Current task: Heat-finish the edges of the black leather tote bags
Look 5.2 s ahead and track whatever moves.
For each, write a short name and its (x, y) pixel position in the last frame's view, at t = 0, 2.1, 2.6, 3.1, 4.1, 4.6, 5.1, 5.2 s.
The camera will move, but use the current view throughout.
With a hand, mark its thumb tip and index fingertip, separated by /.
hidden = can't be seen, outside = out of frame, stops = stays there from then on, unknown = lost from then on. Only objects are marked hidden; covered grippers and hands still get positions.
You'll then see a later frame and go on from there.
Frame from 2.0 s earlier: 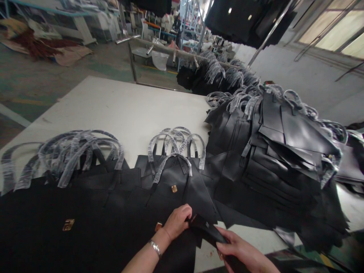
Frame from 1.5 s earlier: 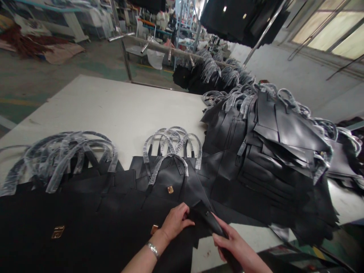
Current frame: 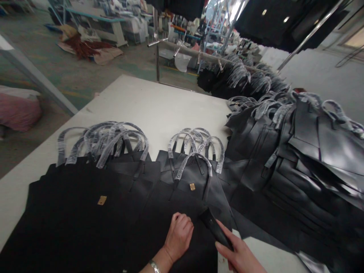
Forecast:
black handheld edge-finishing tool: (216, 231) (244, 247) (261, 262) (268, 272) (264, 268) (263, 264) (256, 255) (250, 247)
black leather tote with gold clasp: (173, 243) hidden (168, 175) stops
right hand: (216, 241)/(215, 220) (245, 253)/(245, 237) outside/(257, 253) outside/(264, 265) outside/(262, 257) (266, 272)/(261, 252) (254, 255)/(250, 237) (249, 246)/(246, 230)

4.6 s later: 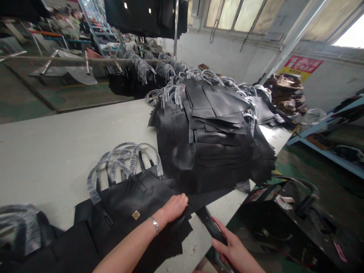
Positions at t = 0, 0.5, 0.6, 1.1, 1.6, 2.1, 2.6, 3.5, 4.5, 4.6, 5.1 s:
black handheld edge-finishing tool: (213, 229) (206, 228) (201, 224) (196, 215) (207, 214) (215, 230) (217, 241) (203, 228) (196, 234) (193, 231) (185, 215)
black leather tote with gold clasp: (139, 224) (139, 225) (140, 225) (140, 225) (137, 227) (130, 234) stops
left hand: (187, 203)/(185, 206) (179, 206)/(183, 202) (178, 208)/(183, 201) (176, 209)/(181, 199) (178, 210)/(181, 206) (189, 214)/(190, 218) (191, 214)/(190, 216) (172, 213)/(179, 208) (166, 217)/(172, 213) (165, 217)/(171, 214) (165, 217)/(170, 215)
right hand: (213, 238)/(211, 218) (202, 231)/(201, 214) (198, 226)/(197, 210) (196, 221)/(194, 206) (204, 219)/(204, 203) (213, 236)/(212, 218) (217, 252)/(216, 228) (198, 231)/(197, 215) (191, 237)/(189, 218) (188, 233)/(186, 215) (181, 215)/(183, 201)

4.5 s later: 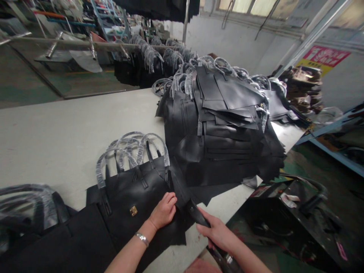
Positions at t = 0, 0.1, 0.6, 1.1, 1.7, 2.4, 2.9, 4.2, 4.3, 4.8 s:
black handheld edge-finishing tool: (203, 223) (200, 220) (192, 204) (194, 208) (206, 213) (202, 230) (205, 220) (210, 233) (211, 238) (222, 228)
left hand: (173, 205)/(179, 202) (172, 205)/(178, 203) (172, 205)/(177, 204) (172, 205)/(176, 202) (177, 206)/(180, 199) (180, 206)/(182, 207) (180, 205)/(182, 206) (182, 211)/(185, 211) (182, 210)/(185, 211) (191, 207)/(192, 207)
right hand: (198, 225)/(195, 207) (195, 221)/(193, 204) (188, 204)/(190, 191) (190, 211)/(188, 198) (202, 215)/(202, 199) (198, 233)/(196, 214) (201, 225)/(202, 207) (208, 238)/(204, 222) (207, 238)/(203, 223) (219, 229)/(218, 214)

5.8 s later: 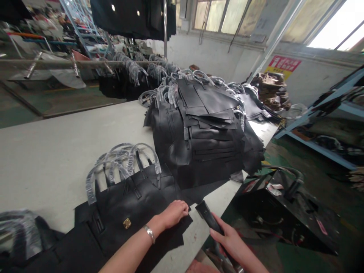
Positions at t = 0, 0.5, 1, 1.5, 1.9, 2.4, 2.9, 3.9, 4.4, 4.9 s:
black handheld edge-finishing tool: (213, 223) (206, 223) (208, 229) (207, 230) (205, 234) (203, 218) (183, 205) (163, 197) (161, 198) (150, 208)
black leather tote with gold clasp: (132, 231) (132, 233) (131, 233) (132, 234) (131, 236) (138, 242) (146, 241) (152, 236) (166, 228) (162, 227)
left hand: (188, 211)/(186, 214) (179, 210)/(183, 209) (182, 213)/(181, 216) (178, 213)/(179, 219) (160, 210)/(167, 215) (175, 214)/(180, 219) (163, 228)/(165, 213) (173, 224)/(170, 210) (189, 216)/(183, 203) (170, 239)/(167, 225)
right hand: (211, 229)/(210, 214) (200, 221)/(196, 211) (207, 236)/(203, 220) (205, 234)/(202, 218) (201, 237)/(195, 223) (201, 223)/(201, 207) (177, 205)/(178, 194) (158, 201)/(158, 192) (155, 203)/(157, 190) (145, 216)/(148, 202)

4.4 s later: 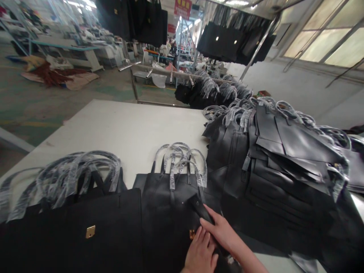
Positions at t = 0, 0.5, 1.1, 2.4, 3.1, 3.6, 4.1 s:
black handheld edge-finishing tool: (205, 216) (190, 217) (181, 234) (166, 218) (199, 235) (225, 248) (202, 248)
black leather tote with gold clasp: (191, 247) (190, 243) (192, 244) (190, 243) (140, 258) (165, 264) (165, 264)
left hand: (220, 257)/(217, 236) (193, 264)/(195, 246) (203, 269)/(200, 253) (195, 264)/(198, 247) (155, 221)/(158, 213) (187, 254)/(190, 245) (184, 266)/(188, 248)
right hand: (200, 218)/(200, 203) (186, 222)/(187, 208) (177, 237)/(176, 220) (161, 223)/(167, 205) unknown

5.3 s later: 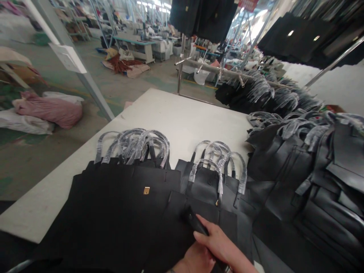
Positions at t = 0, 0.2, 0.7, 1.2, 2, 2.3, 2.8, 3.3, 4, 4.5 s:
black handheld edge-finishing tool: (199, 227) (197, 208) outside outside outside outside outside (288, 272) (260, 239) (241, 226)
black leather tote with gold clasp: (195, 244) (195, 246) (192, 247) (141, 204) (145, 205) stops
black leather tote with gold clasp: (216, 205) (216, 205) (216, 205) (216, 205) (216, 205) (216, 205) (220, 219) (221, 242) (219, 241) (218, 238)
left hand: (217, 258)/(222, 247) (216, 262)/(223, 254) (188, 204)/(185, 191) (150, 168)/(143, 159) (210, 234)/(220, 219) (209, 234)/(221, 219) (210, 237)/(221, 222) (210, 262)/(222, 247) (205, 250)/(215, 242) (224, 259)/(225, 246)
right hand: (196, 232)/(193, 213) (198, 214)/(199, 196) outside/(271, 258) outside outside outside outside (286, 272)/(281, 255) (260, 236)/(255, 223) (239, 226)/(236, 214)

